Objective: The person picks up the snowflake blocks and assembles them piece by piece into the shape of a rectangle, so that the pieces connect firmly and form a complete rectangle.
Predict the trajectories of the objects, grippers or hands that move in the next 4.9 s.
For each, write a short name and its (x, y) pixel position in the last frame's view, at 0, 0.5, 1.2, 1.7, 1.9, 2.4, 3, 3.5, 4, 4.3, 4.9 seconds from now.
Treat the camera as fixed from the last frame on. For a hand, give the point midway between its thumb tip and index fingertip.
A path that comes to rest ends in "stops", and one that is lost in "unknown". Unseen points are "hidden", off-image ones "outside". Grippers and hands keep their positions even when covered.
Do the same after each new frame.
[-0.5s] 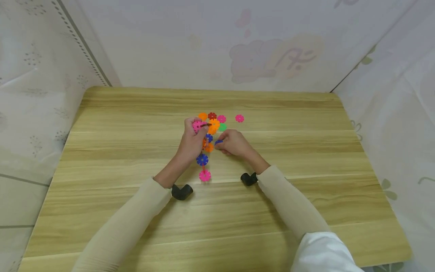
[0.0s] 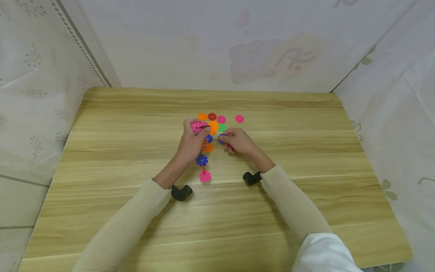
blue snowflake block: (222, 139) (225, 130) (225, 126) (225, 127) (224, 127) (224, 129) (221, 128) (223, 126) (224, 126) (222, 126) (219, 129)
left hand: (199, 124) (197, 122) (199, 122) (200, 123) (200, 123) (202, 127) (200, 126) (204, 125) (207, 126) (210, 126) (206, 128)
right hand: (216, 141) (219, 130) (219, 127) (219, 129) (219, 130) (218, 132) (216, 133) (217, 130) (217, 128) (216, 127) (231, 114)

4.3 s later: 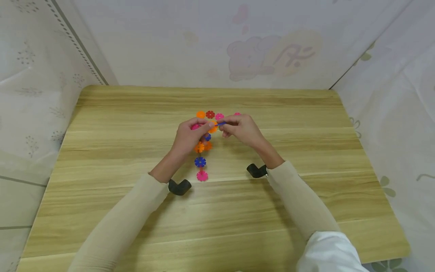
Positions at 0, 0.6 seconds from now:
right hand: (214, 125) (229, 112)

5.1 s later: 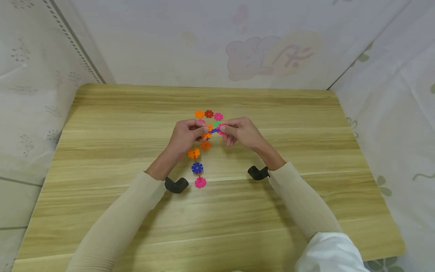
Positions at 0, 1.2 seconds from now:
pink snowflake block: (222, 129) (215, 122)
right hand: (216, 131) (217, 114)

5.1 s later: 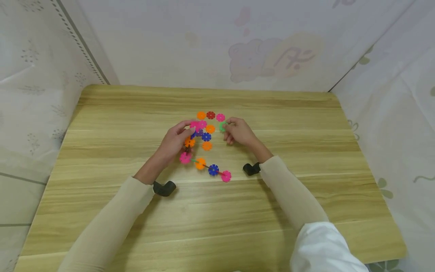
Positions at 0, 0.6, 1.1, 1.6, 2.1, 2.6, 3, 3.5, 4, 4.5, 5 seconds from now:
pink snowflake block: (195, 127) (190, 129) (191, 132) (192, 133) (193, 132) (193, 132) (193, 131) (192, 134) stops
green snowflake block: (223, 128) (216, 129) (207, 131) (202, 133) (201, 132) (200, 132) (201, 131) (200, 135) stops
left hand: (190, 125) (183, 131) (184, 134) (185, 134) (186, 133) (187, 132) (187, 131) (186, 135) stops
right hand: (218, 127) (211, 131) (203, 134) (199, 136) (198, 135) (196, 136) (197, 133) (208, 128) (212, 126) (209, 125) (204, 128)

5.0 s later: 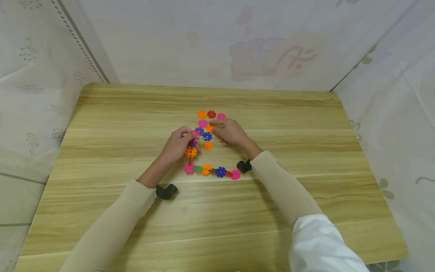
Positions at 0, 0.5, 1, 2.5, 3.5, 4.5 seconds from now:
orange snowflake block: (210, 128) (217, 128) (220, 130) (209, 139) (207, 138) (205, 138)
right hand: (205, 127) (211, 131) (215, 133) (205, 140) (203, 141) (195, 128)

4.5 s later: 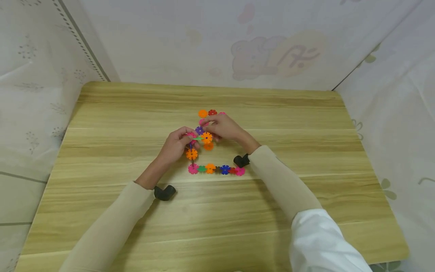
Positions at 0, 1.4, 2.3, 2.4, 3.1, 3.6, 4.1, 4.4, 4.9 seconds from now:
orange snowflake block: (207, 138) (206, 139) (201, 135) (199, 133) (200, 134) (201, 135) stops
purple snowflake block: (199, 130) (206, 129) (219, 129) (219, 128) (213, 133) (211, 135) stops
right hand: (196, 128) (202, 131) (213, 131) (213, 131) (208, 133) (206, 135) stops

